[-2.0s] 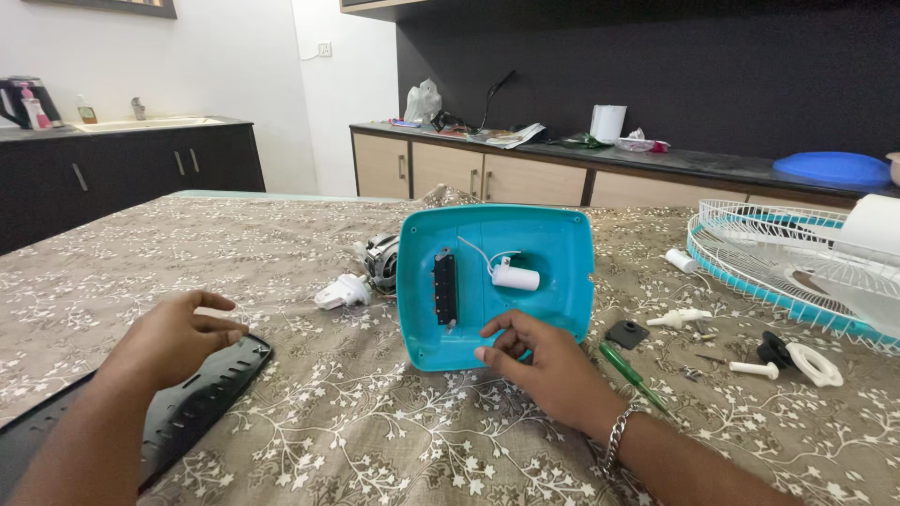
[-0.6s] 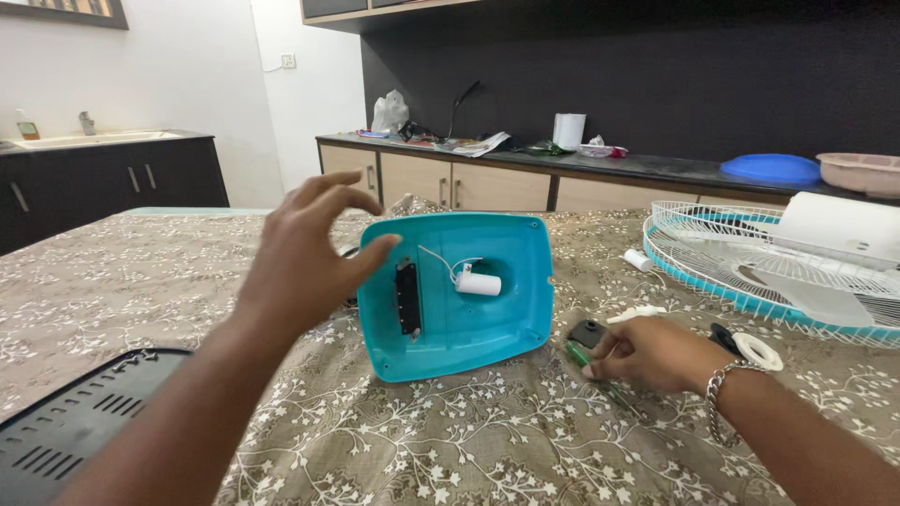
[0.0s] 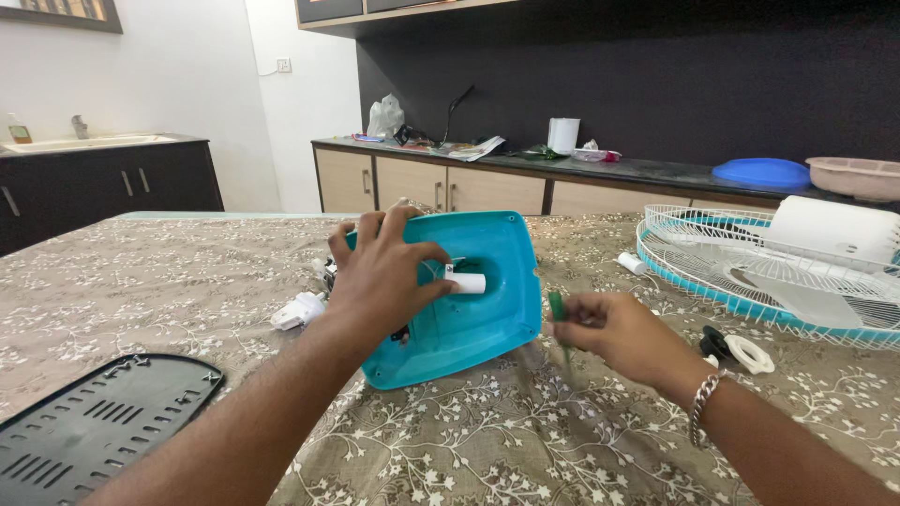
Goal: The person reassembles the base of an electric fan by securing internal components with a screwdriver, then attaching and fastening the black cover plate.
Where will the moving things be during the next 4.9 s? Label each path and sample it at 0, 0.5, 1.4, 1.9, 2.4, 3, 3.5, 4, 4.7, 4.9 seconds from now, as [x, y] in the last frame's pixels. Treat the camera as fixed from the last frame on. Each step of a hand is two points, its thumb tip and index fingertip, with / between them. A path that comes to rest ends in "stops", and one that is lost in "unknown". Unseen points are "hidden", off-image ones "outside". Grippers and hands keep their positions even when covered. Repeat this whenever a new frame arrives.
green-handled screwdriver: [561, 335] [455, 333] [485, 294] [484, 289] [482, 284] [472, 285] [480, 282] stops
right hand: [550, 330]/[548, 330] [454, 341]/[450, 336] [486, 278]/[461, 287] [485, 273]/[462, 278] [501, 238]/[476, 269] [477, 301]/[467, 278] [494, 293]/[484, 268] [487, 298]/[481, 271] [484, 299]/[481, 274] [487, 299]/[480, 262]

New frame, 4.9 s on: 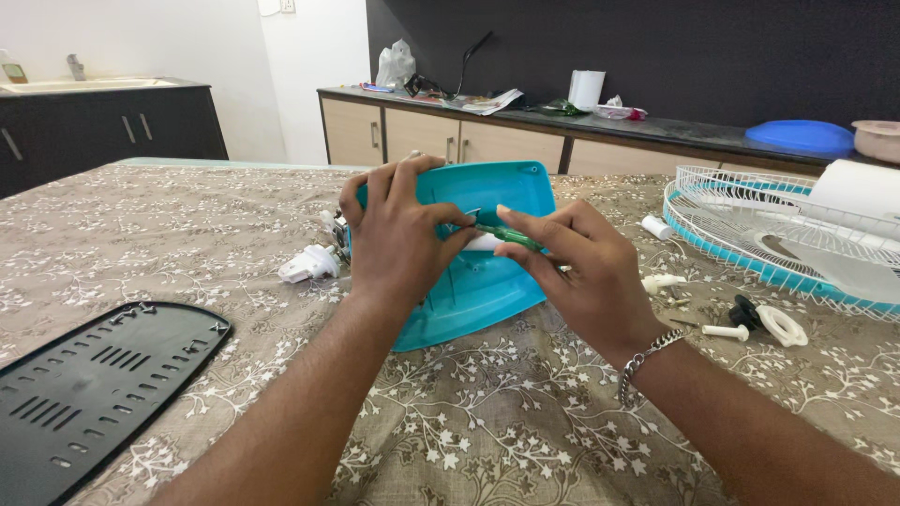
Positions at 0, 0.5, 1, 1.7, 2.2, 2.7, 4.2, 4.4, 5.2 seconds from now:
green-handled screwdriver: [506, 235] [502, 232] [485, 228] [485, 229] [480, 227] [491, 233] [498, 242] [528, 231] [513, 263]
right hand: [509, 259]/[503, 216] [506, 250]/[501, 210] [502, 269]/[492, 234] [510, 256]/[497, 227] [507, 260]/[493, 239] [489, 261]/[485, 232] [489, 259]/[477, 240] [519, 226]/[506, 225] [489, 256]/[487, 263]

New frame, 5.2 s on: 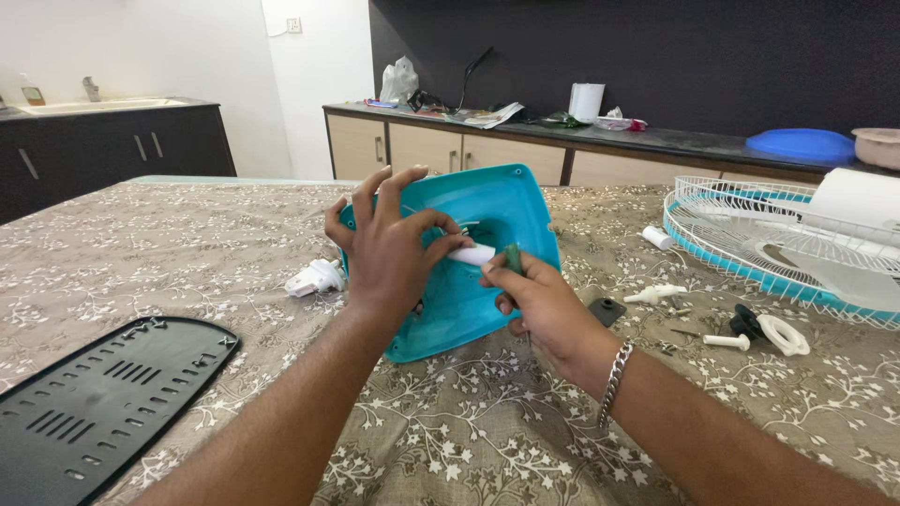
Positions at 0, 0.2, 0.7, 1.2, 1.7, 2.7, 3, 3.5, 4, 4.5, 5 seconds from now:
teal plastic fan base: [453, 263] [460, 269] [470, 267] [470, 267] [472, 273] [463, 270] stops
green-handled screwdriver: [513, 274] [510, 279] [566, 329] [627, 282] [658, 319] [568, 333] [561, 344] [572, 342] [556, 372] [574, 372] [574, 372]
white cylindrical capacitor: [472, 253] [474, 266] [480, 271] [486, 275] stops
small metal screw: hidden hidden hidden hidden hidden hidden hidden [226, 344] [348, 326] [520, 301] hidden
left hand: [464, 250]/[448, 240] [480, 256]/[459, 248] [526, 311]/[520, 297] [548, 300]/[507, 276] [386, 212]/[369, 212] [195, 328]/[196, 322] [222, 348]/[234, 332] [225, 347]/[223, 339] [241, 302]/[230, 311] [520, 309]/[522, 287] [506, 307]/[499, 269]
right hand: [489, 268]/[488, 274] [488, 272]/[474, 278] [549, 295]/[530, 299] [597, 294]/[587, 292] [651, 331]/[652, 324] [547, 339]/[537, 319] [540, 355]/[535, 334] [538, 344]/[542, 323] [532, 353]/[548, 345] [537, 313]/[514, 320] [530, 331]/[526, 331]

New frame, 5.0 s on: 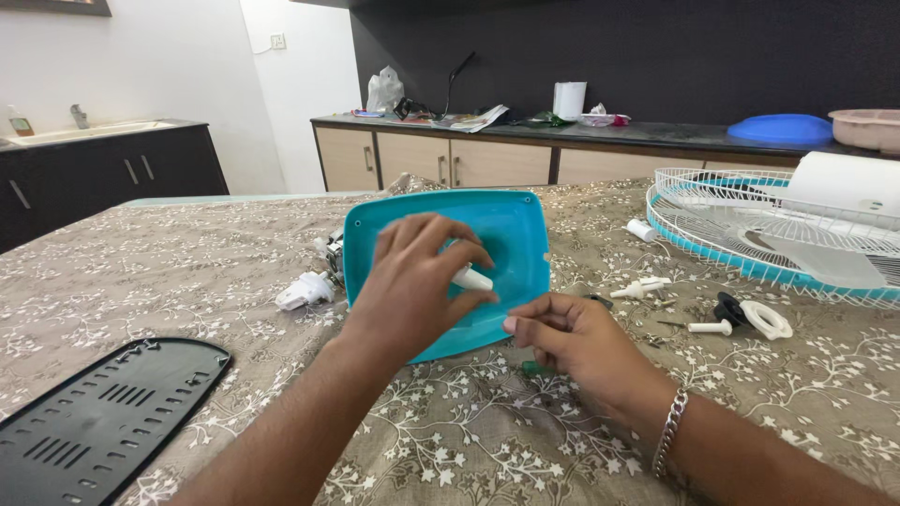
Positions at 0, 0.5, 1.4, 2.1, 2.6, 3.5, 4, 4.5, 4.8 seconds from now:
left hand: [489, 305]/[480, 268] [466, 279]/[448, 218] [464, 278]/[458, 245] [451, 289]/[454, 247] stops
right hand: [515, 327]/[511, 327] [519, 323]/[510, 319] [493, 290]/[483, 257] [476, 252]/[470, 241] [475, 257]/[467, 258] [466, 254]/[461, 253] [463, 244]/[467, 244] [459, 257]/[468, 254] [455, 258]/[471, 255]

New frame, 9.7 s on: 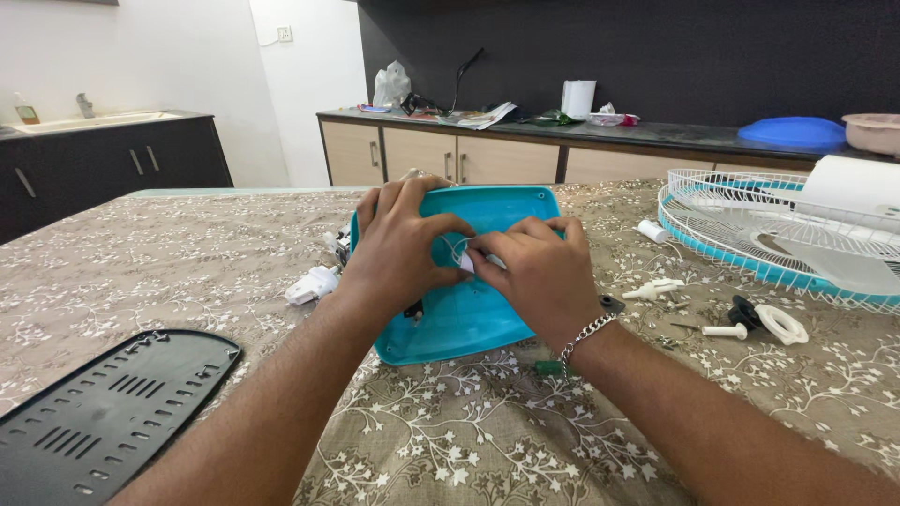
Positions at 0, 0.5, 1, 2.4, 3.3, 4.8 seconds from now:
green-handled screwdriver: [551, 367] [551, 367] [581, 364] [501, 240] [496, 249] hidden
right hand: [472, 263]/[480, 253] [486, 249]/[503, 254] [572, 400]/[554, 362] [496, 245]/[504, 226] [488, 253]/[495, 233] [468, 270]/[451, 245]

